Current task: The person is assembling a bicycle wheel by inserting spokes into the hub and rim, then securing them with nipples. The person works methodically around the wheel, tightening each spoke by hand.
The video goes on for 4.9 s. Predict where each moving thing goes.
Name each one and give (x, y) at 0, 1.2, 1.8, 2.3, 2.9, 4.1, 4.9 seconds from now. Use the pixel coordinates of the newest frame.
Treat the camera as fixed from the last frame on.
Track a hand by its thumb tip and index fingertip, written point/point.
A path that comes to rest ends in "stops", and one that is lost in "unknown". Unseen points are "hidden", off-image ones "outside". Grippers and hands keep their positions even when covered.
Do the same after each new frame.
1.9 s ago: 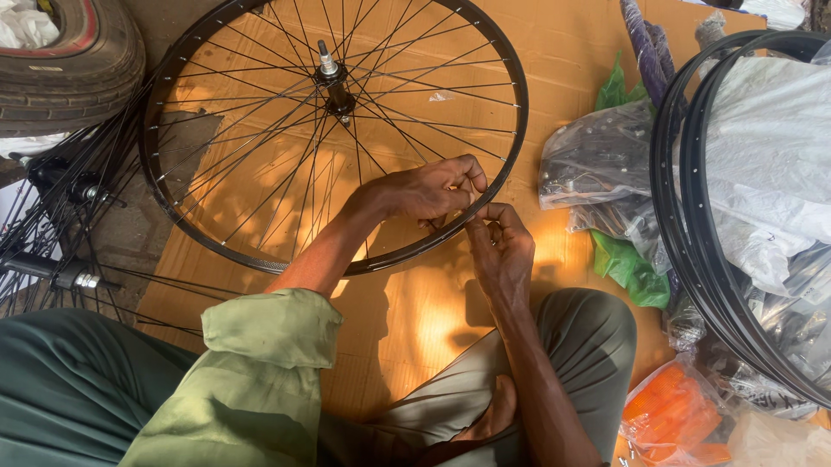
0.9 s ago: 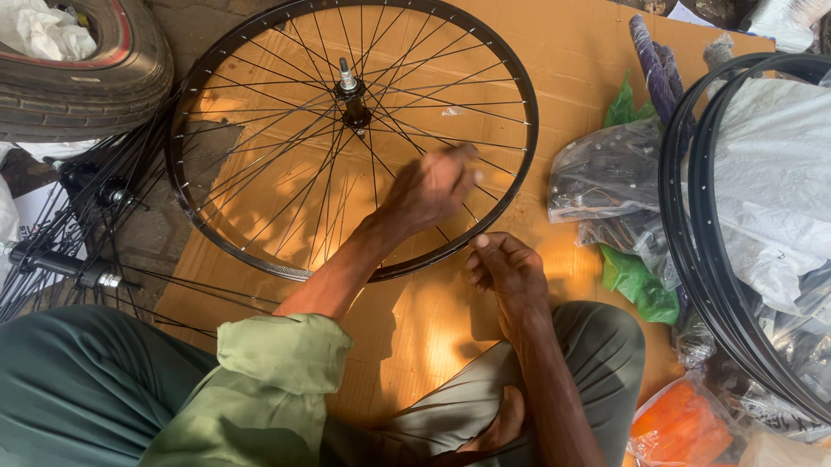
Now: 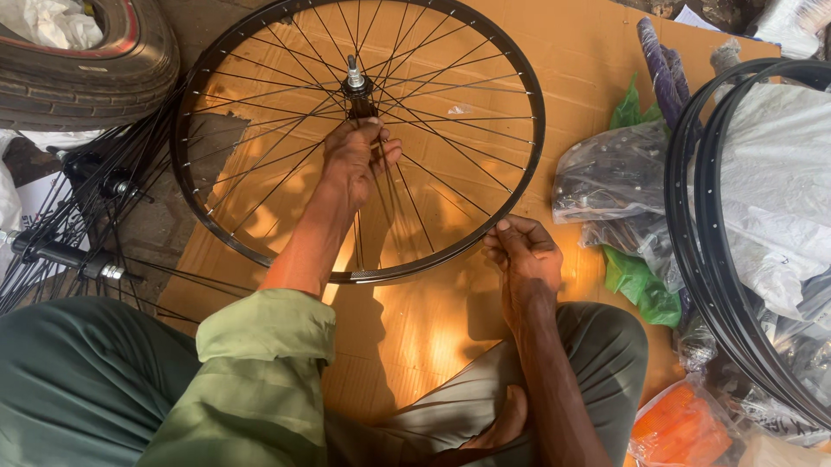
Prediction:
left hand: (375, 120)/(377, 124) (450, 169)/(435, 164) (483, 220)/(482, 219) (486, 219)/(480, 225) (493, 207)/(492, 201) (484, 203)/(485, 194) (485, 212)/(470, 214)
right hand: (503, 222)/(499, 222) (522, 218)/(519, 204) (492, 234)/(498, 234) (490, 233)/(498, 230) (490, 230)/(493, 223) (519, 233)/(517, 229) (501, 229)/(502, 221)

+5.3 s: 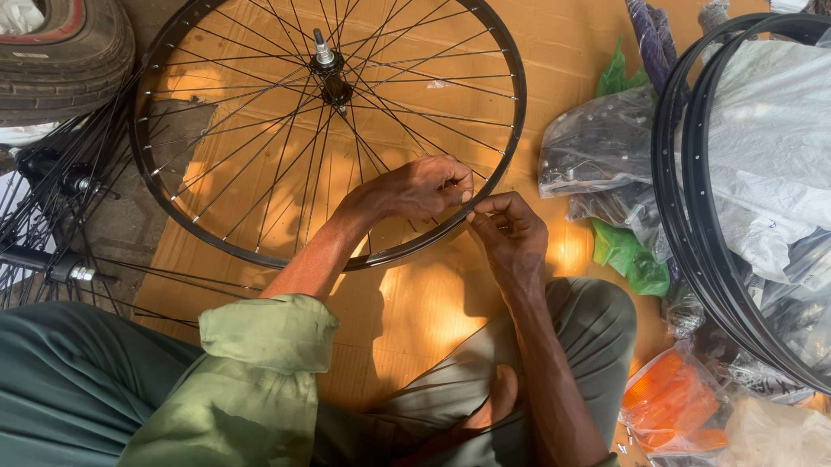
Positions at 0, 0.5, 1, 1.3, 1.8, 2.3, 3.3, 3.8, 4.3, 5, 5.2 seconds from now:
left hand: (469, 192)/(461, 198) (472, 193)/(463, 199) (476, 185)/(475, 179) (476, 188)/(478, 179) (477, 184)/(479, 178) (469, 184)/(478, 162) (355, 111)/(352, 100) (429, 140)/(388, 133) (487, 184)/(478, 185) (482, 189)/(477, 193) (481, 193)/(477, 198)
right hand: (471, 214)/(479, 213) (474, 208)/(482, 203) (472, 209)/(479, 201) (474, 207)/(482, 201) (477, 208)/(475, 207) (505, 216)/(504, 209) (474, 211)/(469, 220) (492, 202)/(486, 209) (499, 209)/(499, 203) (485, 202)/(495, 198) (482, 205)/(496, 198)

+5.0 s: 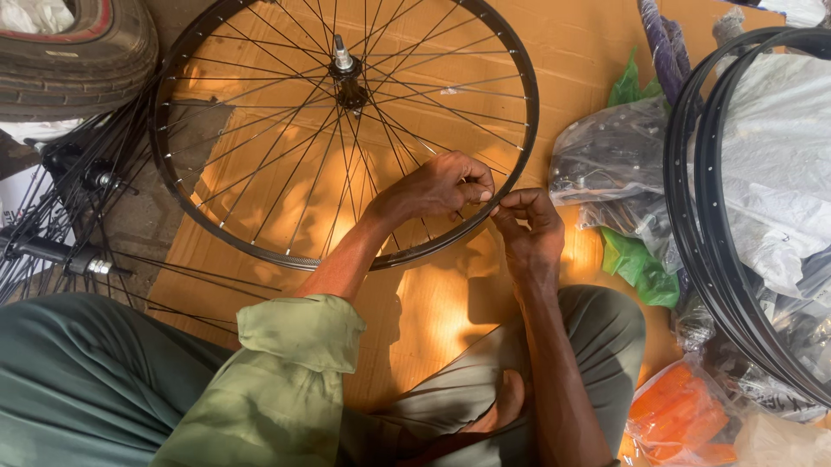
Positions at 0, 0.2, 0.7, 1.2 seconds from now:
left hand: (490, 195)/(485, 199) (488, 198)/(484, 204) (491, 187)/(492, 180) (481, 192)/(489, 177)

